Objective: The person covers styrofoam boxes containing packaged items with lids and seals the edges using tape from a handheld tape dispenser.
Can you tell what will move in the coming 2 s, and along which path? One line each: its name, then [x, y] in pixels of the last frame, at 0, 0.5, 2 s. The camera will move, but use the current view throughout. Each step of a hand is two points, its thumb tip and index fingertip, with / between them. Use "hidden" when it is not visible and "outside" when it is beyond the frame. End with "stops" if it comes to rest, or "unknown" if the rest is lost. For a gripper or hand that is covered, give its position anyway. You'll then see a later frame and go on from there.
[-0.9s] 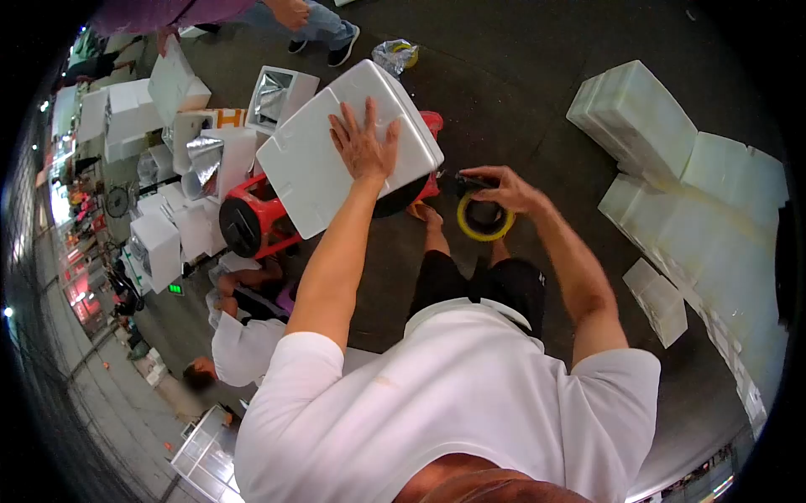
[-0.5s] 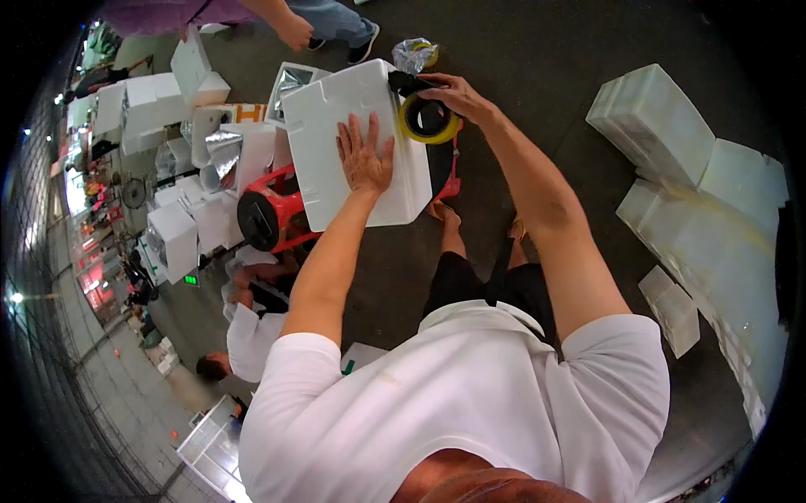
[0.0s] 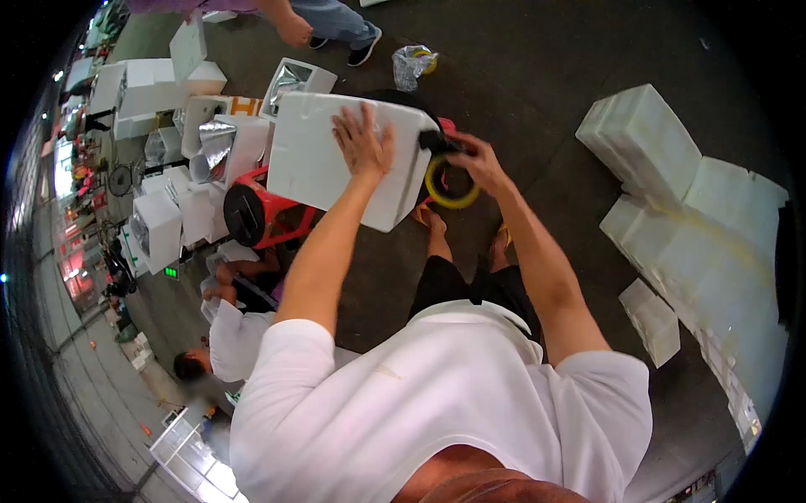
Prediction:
white lidded styrofoam box: [350, 156] hidden [378, 151]
tape dispenser with yellow tape roll: [450, 174] [463, 220] [483, 207]
right hand: [449, 157]/[446, 135] [459, 211]/[449, 189] [478, 198]/[469, 181]

